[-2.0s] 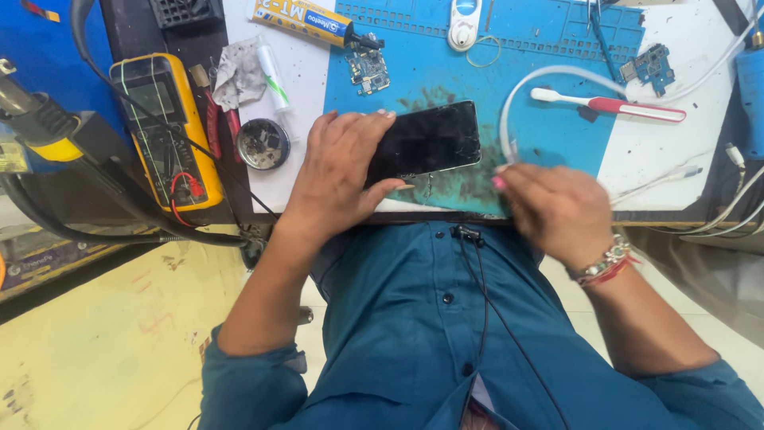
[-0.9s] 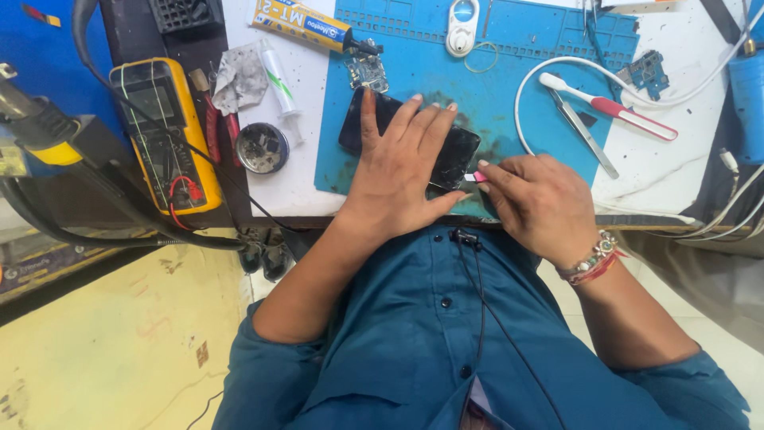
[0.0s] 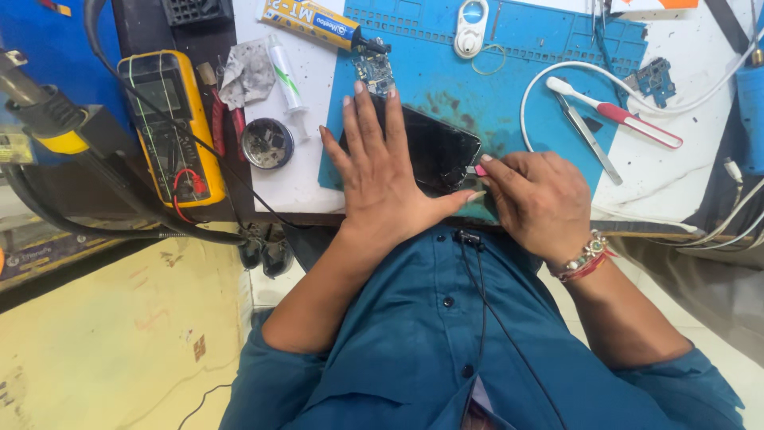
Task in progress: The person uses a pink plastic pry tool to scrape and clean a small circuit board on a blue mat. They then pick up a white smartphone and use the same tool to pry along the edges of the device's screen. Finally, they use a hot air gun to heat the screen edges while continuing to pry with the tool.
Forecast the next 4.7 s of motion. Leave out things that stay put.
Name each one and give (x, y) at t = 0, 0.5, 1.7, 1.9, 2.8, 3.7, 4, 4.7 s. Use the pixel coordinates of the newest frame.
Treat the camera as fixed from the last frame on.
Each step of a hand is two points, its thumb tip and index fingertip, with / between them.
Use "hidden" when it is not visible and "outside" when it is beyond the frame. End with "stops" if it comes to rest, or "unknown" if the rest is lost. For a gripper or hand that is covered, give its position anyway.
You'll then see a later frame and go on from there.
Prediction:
pink utility knife (pry tool): (482, 171) (490, 159) (487, 164) (489, 162) (483, 169) (471, 162) (470, 162) (467, 156)
left hand: (468, 196)/(382, 93) (460, 187)/(390, 88) (457, 194)/(400, 87) (455, 196)/(406, 88) (458, 207)/(412, 78) (459, 200)/(407, 82) stops
right hand: (487, 180)/(483, 162) (495, 171)/(492, 153) (491, 171)/(488, 157) (490, 171)/(488, 157) (489, 179)/(483, 162) (484, 174)/(472, 156) (485, 171)/(472, 155) (482, 163)/(470, 147)

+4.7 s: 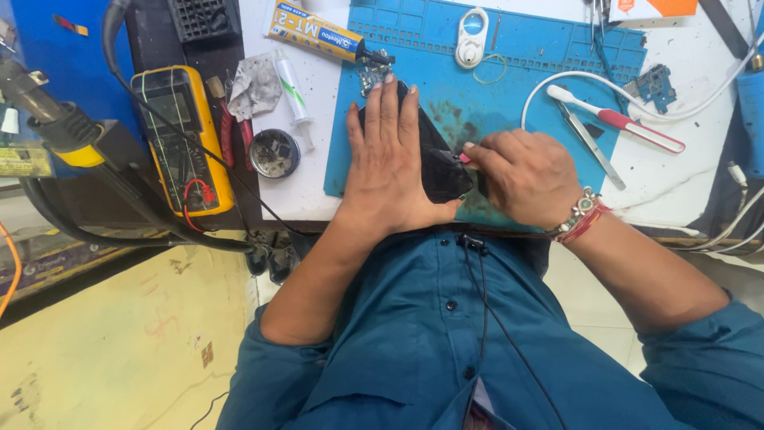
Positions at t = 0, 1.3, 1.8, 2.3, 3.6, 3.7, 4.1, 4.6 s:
pink utility knife (pry tool): (466, 158) (454, 142) (455, 137) (453, 141) (441, 117) stops
right hand: (480, 165)/(468, 149) (471, 151)/(456, 134) (465, 144)/(460, 134) (473, 150)/(456, 131) (449, 127)/(442, 111) stops

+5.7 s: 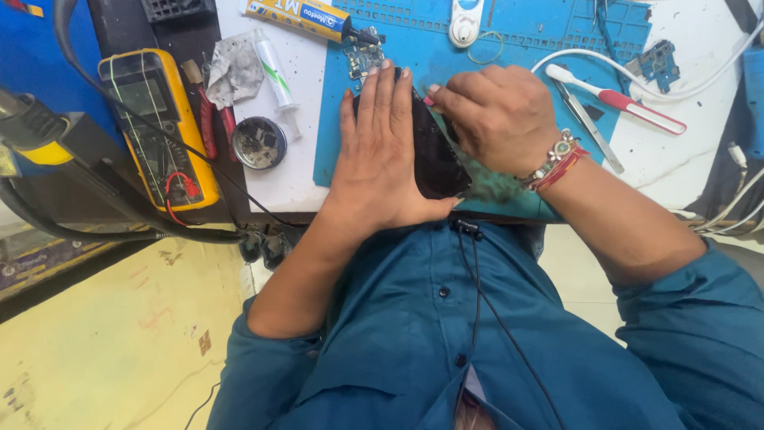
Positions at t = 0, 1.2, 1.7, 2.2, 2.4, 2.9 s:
smartphone with cracked black screen: (417, 136) (445, 124) (460, 129) (508, 148) (516, 150) (610, 161)
pink utility knife (pry tool): (430, 100) (559, 26) stops
left hand: (454, 201)/(400, 73) (421, 117)/(408, 54) (406, 109)/(403, 109) (387, 84)/(385, 95) (385, 87)/(384, 96) (416, 53)/outside
right hand: (446, 110)/(432, 94) (414, 160)/(448, 70) (430, 162)/(470, 82) (472, 180)/(536, 95) (484, 182)/(554, 101) (557, 197)/(667, 105)

